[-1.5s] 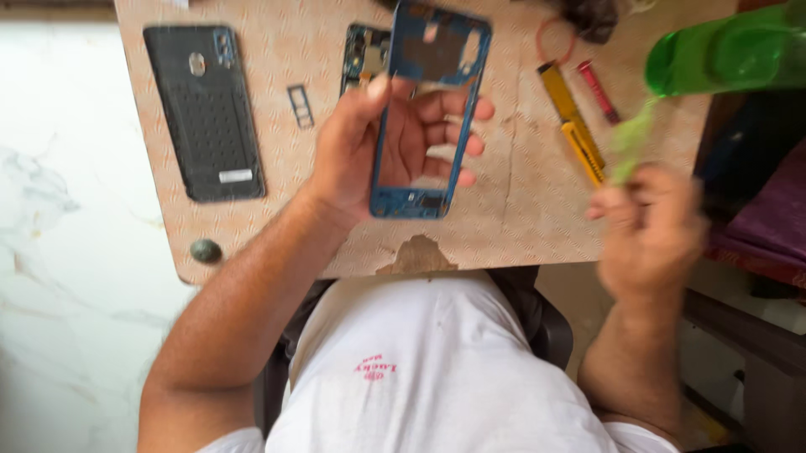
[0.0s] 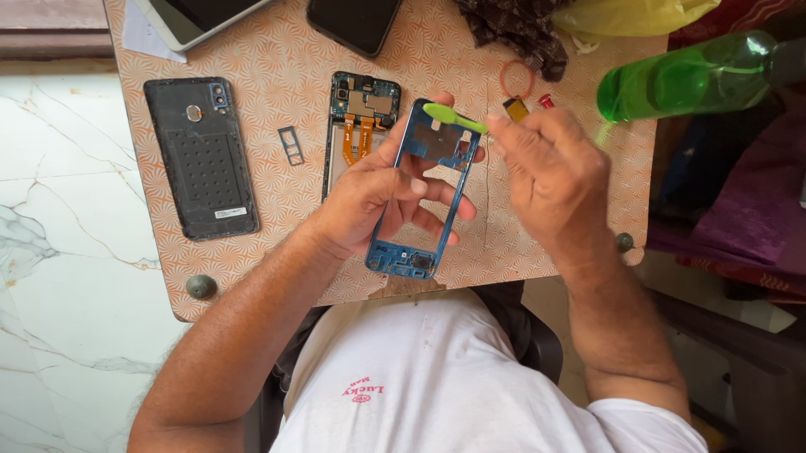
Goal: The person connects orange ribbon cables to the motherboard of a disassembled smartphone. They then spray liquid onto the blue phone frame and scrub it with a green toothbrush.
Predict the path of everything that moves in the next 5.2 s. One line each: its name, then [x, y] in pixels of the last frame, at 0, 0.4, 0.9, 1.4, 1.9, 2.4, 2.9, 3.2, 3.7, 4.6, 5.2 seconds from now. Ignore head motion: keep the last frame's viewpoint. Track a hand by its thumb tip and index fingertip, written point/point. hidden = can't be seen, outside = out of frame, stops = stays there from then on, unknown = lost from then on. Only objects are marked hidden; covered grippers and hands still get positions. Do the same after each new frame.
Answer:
blue phone frame: [424, 189] [426, 191] [424, 186] [428, 184] [427, 183] [429, 200] [413, 157] [404, 129] [387, 120] [387, 118] [380, 117]
green toothbrush: [485, 130] [489, 135] [522, 142] [508, 177] [519, 171] [490, 140] [502, 186] [420, 245] [484, 212] [473, 213] [466, 227]
left hand: [418, 193]/[447, 100] [416, 193]/[450, 103] [416, 189]/[449, 99] [418, 189]/[450, 97] [419, 194]/[449, 96] [420, 159]/[460, 108] [371, 112]/[442, 107] [340, 102]/[420, 80] [315, 91]/[408, 75] [316, 94]/[408, 80] [310, 93]/[401, 77]
right hand: [501, 142]/[487, 121] [507, 148]/[496, 127] [524, 157]/[522, 133] [525, 179]/[512, 162] [543, 171]/[525, 157] [491, 155]/[498, 136] [511, 206]/[502, 187] [436, 261]/[432, 239] [477, 231]/[481, 206] [481, 238]/[476, 208] [473, 253]/[472, 220]

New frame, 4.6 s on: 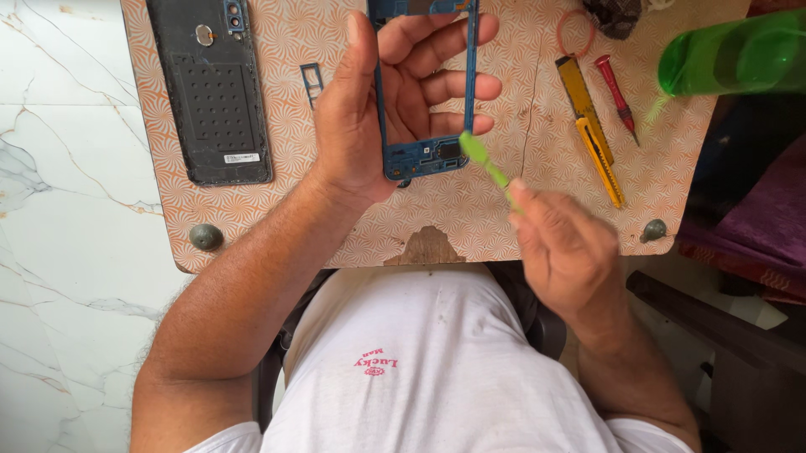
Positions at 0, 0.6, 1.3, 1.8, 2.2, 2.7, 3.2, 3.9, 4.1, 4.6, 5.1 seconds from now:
blue phone frame: [424, 65] [416, 63] [419, 63] [443, 69] [434, 67] [419, 31] [405, 8] [427, 17] [419, 20] [440, 22] [450, 27]
green toothbrush: [506, 187] [496, 203] [436, 214] [457, 194] [457, 174] [463, 140] [457, 132] [464, 146] [478, 146] [455, 157] [466, 164]
left hand: [344, 25]/[454, 20] [336, 22]/[446, 15] [328, 19]/[454, 14] [363, 16]/[476, 19] [362, 14]/[476, 14] outside outside outside outside outside outside
right hand: [510, 217]/[513, 183] [499, 232]/[505, 196] [454, 242]/[443, 208] [487, 211]/[460, 187] [491, 191]/[457, 172] [494, 140]/[464, 143] [482, 134]/[455, 136] [492, 144]/[465, 143] [498, 151]/[478, 146] [493, 158]/[466, 152] [508, 166]/[490, 160]

